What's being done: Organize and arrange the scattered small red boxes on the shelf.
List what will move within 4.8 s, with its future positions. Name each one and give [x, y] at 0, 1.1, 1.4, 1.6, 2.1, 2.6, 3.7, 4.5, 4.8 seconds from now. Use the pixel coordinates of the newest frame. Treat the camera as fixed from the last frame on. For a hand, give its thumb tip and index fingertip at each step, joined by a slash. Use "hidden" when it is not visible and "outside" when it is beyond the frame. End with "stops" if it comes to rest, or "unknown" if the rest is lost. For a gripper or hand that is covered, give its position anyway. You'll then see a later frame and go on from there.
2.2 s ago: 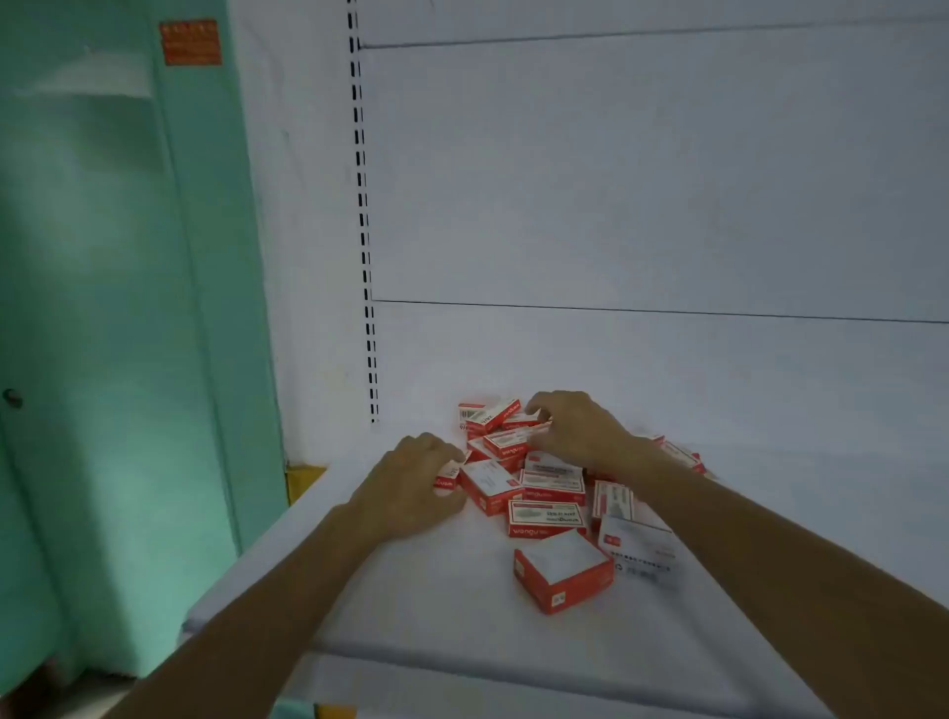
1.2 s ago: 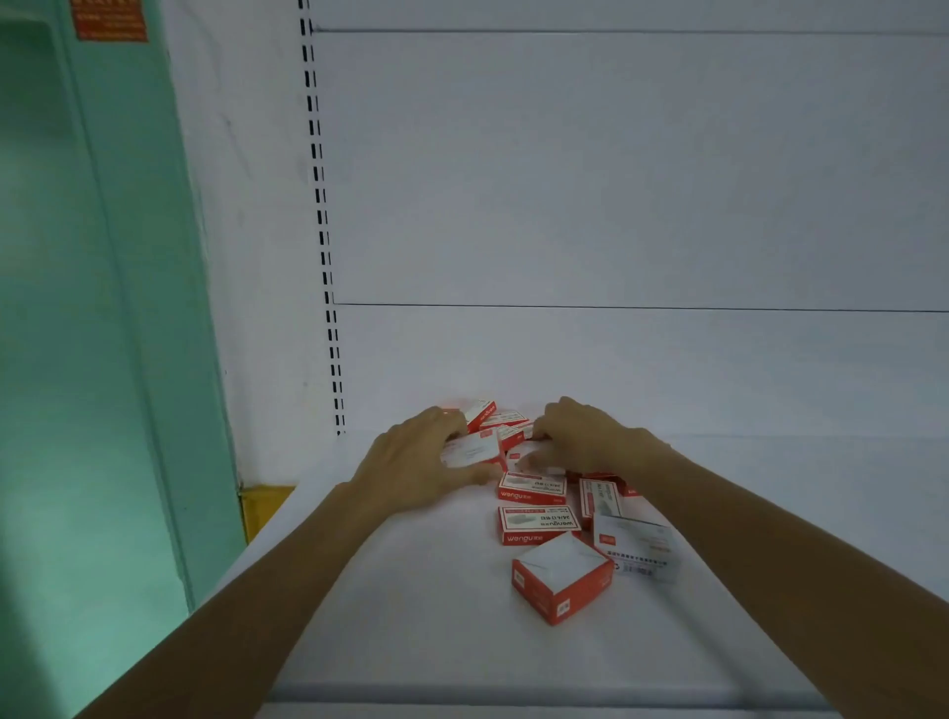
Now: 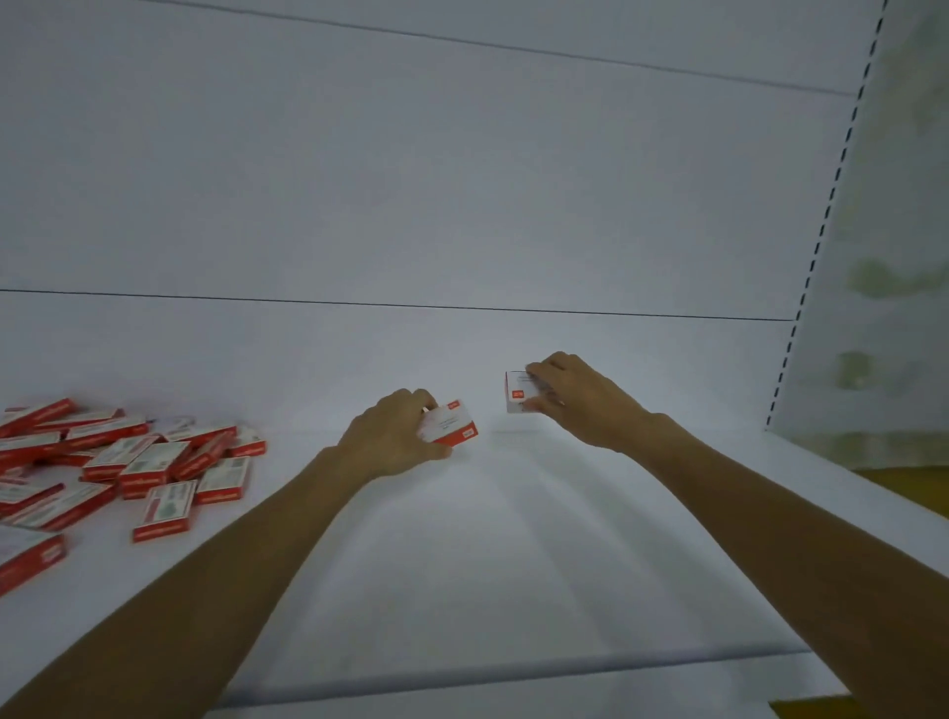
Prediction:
thick red and white box: [449, 424] [502, 451] stops
thick white box with red ends: [523, 391] [542, 447] stops
slim red staple box: hidden hidden outside outside outside outside outside [372, 485] [632, 514]
slim red staple box: outside outside outside outside outside outside outside [478, 492] [767, 557]
left hand: [452, 448]/[435, 405] [514, 459]/[495, 426] [363, 427]/[349, 405] [127, 449]/[107, 415] outside outside outside [360, 489]/[386, 451] [613, 516]/[628, 484]
right hand: [527, 397]/[530, 373] [540, 451]/[540, 424] [447, 397]/[446, 366] [261, 416]/[256, 368] outside outside [13, 459]/[36, 416] [483, 509]/[502, 458] [777, 575]/[765, 535]

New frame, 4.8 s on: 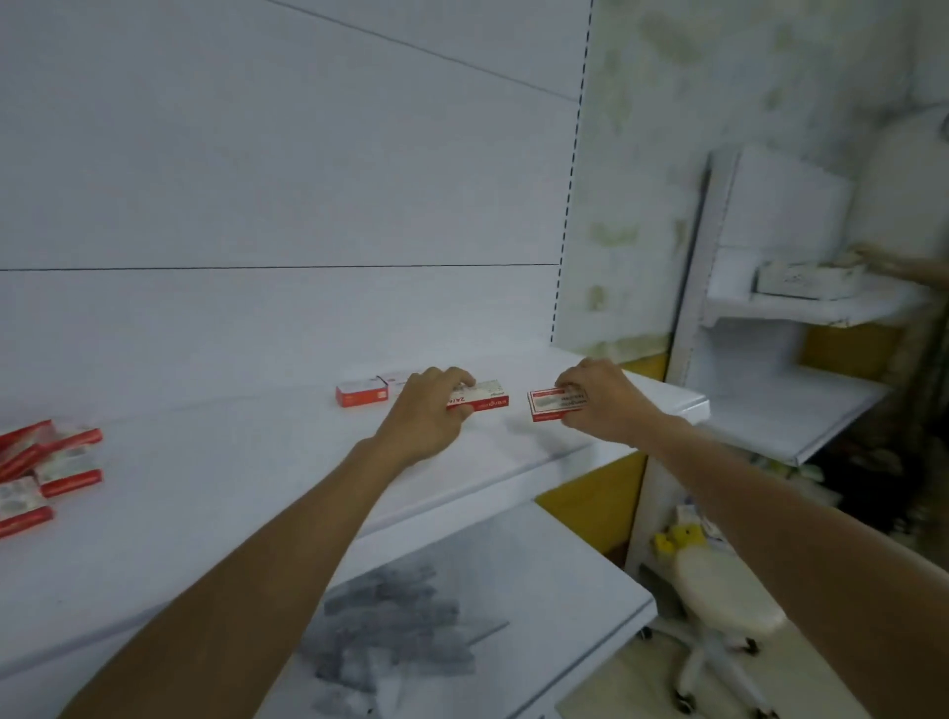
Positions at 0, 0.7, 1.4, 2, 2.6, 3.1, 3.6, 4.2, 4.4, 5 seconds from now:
slim red staple box: [479, 396] [537, 350] [507, 359] stops
slim red staple box: [556, 403] [579, 341] [528, 357] hidden hidden hidden hidden hidden hidden [534, 356]
left hand: [467, 402]/[473, 380] [527, 351]/[532, 336] [499, 361]/[495, 351] [442, 379]/[427, 368] outside outside outside outside outside outside
right hand: [562, 412]/[554, 394] [582, 346]/[582, 331] [536, 354]/[523, 348] [458, 343]/[436, 323] [59, 496]/outside outside outside outside outside outside

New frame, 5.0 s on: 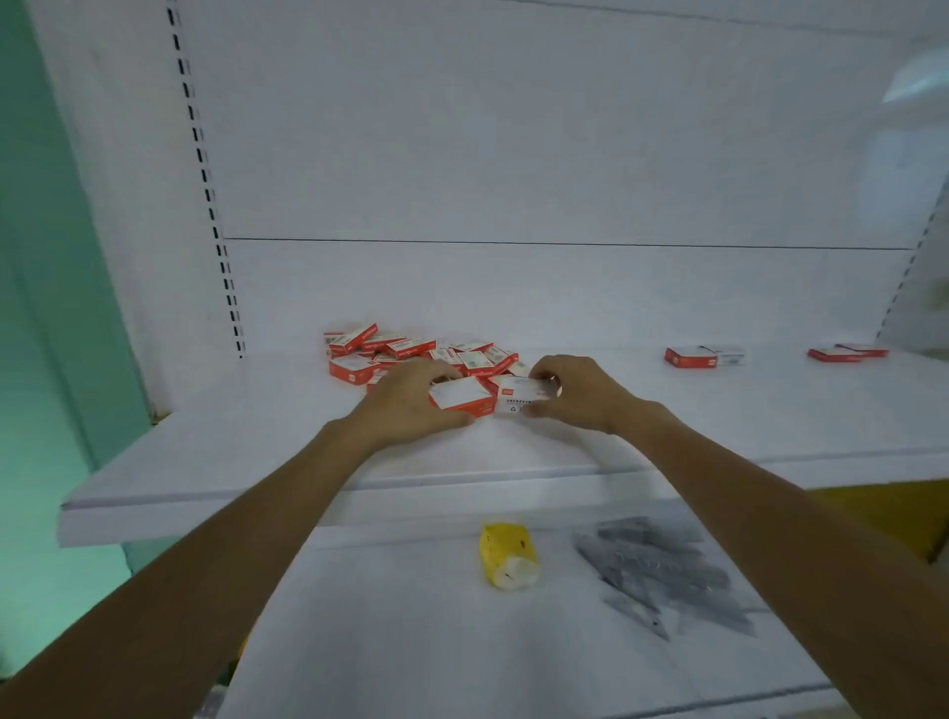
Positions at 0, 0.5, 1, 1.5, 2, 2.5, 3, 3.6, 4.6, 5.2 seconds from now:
thick red and white box: [463, 396] [686, 397] [816, 378] [770, 352] [726, 364] stops
thick white box with red ends: [525, 394] [792, 396] [897, 379] [836, 342] [761, 346] [760, 356] [760, 365] stops
slim red staple box: [389, 403] [389, 403] [389, 403] [389, 403] [389, 403] [389, 403] [389, 403] [389, 403] [389, 402] [456, 394]
slim red staple box: [397, 382] [397, 382] [397, 382] [397, 382] [397, 382] [397, 382] [397, 382] [397, 382] [386, 379] [492, 369]
left hand: [475, 413]/[465, 370] [696, 416]/[685, 371] [824, 395]/[808, 358] [779, 368]/[760, 339] [741, 376]/[717, 349] [714, 372]/[692, 349] [568, 412]/[543, 390] [359, 392]/[349, 374] [390, 409]/[375, 393] [456, 404]/[447, 380]
right hand: [521, 407]/[528, 380] [788, 410]/[801, 380] [900, 389]/[901, 363] [842, 351]/[833, 328] [764, 356]/[755, 335] [749, 352]/[735, 329] [601, 362]/[573, 331] [426, 344]/[408, 318] [379, 387]/[387, 376] [476, 376]/[490, 363]

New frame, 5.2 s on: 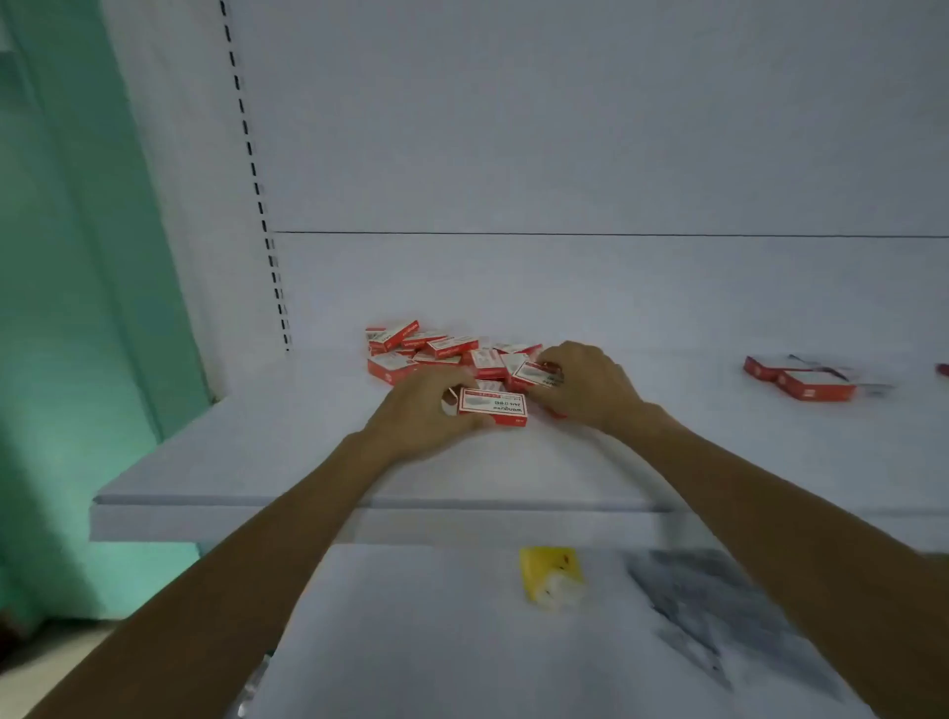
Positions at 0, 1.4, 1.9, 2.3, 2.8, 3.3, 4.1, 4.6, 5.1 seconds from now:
slim red staple box: [492, 405] outside outside outside outside stops
slim red staple box: [535, 377] outside outside outside outside stops
left hand: [492, 415]/[483, 388] outside outside outside outside [794, 450]/[755, 425] [452, 401]/[435, 382] [424, 361]/[390, 341] [417, 370]/[394, 346]
right hand: [517, 384]/[534, 369] outside outside outside outside [799, 407]/[752, 380] [500, 355]/[473, 333] [454, 326]/[444, 309] [448, 353]/[445, 329]

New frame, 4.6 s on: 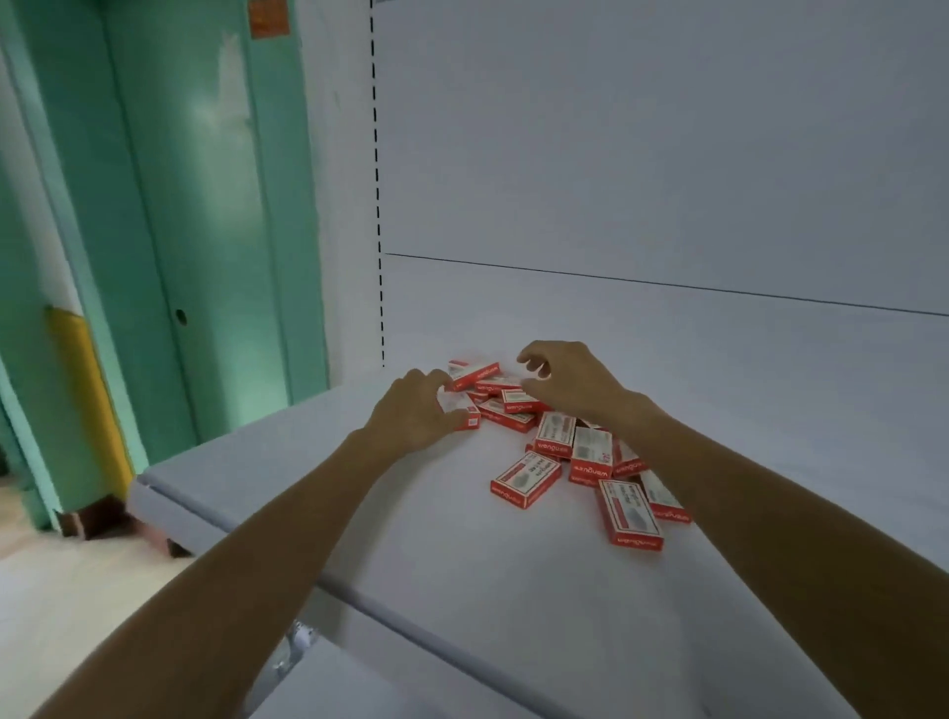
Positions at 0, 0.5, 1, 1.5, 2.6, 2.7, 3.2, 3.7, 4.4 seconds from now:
thick white box with red ends: [460, 409] [463, 404] [468, 393] [841, 522] hidden hidden outside outside outside
slim red staple box: [523, 400] [523, 396] [529, 386] outside hidden hidden outside outside hidden
left hand: [477, 413]/[452, 381] [477, 419]/[465, 385] [473, 412]/[475, 374] [846, 565]/[863, 495] unknown
right hand: [520, 380]/[518, 357] [517, 408]/[525, 379] [518, 394]/[530, 367] outside unknown

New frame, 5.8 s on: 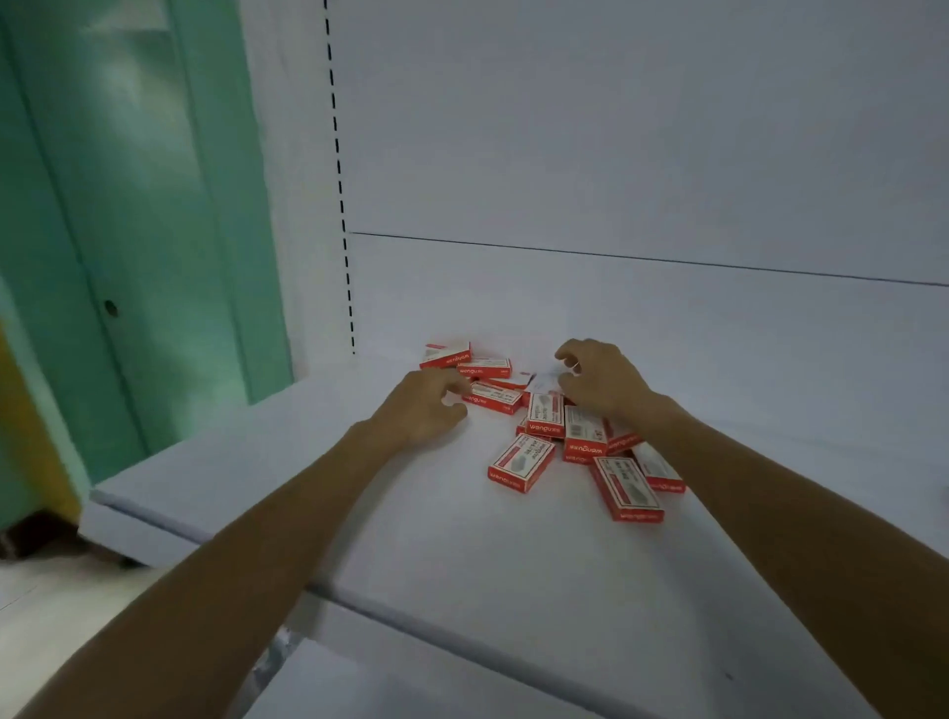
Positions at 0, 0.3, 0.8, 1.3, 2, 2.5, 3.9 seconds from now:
slim red staple box: [492, 396] [495, 394] [476, 408] [468, 391] outside outside hidden
thick red and white box: [546, 384] [546, 384] [533, 378] [556, 365] outside outside hidden
left hand: [462, 402]/[471, 385] [489, 398]/[499, 382] [473, 414]/[478, 397] [466, 405]/[476, 371] outside outside unknown
right hand: [559, 371]/[555, 353] [542, 378]/[560, 379] [505, 385]/[540, 382] [538, 366]/[566, 353] outside outside unknown

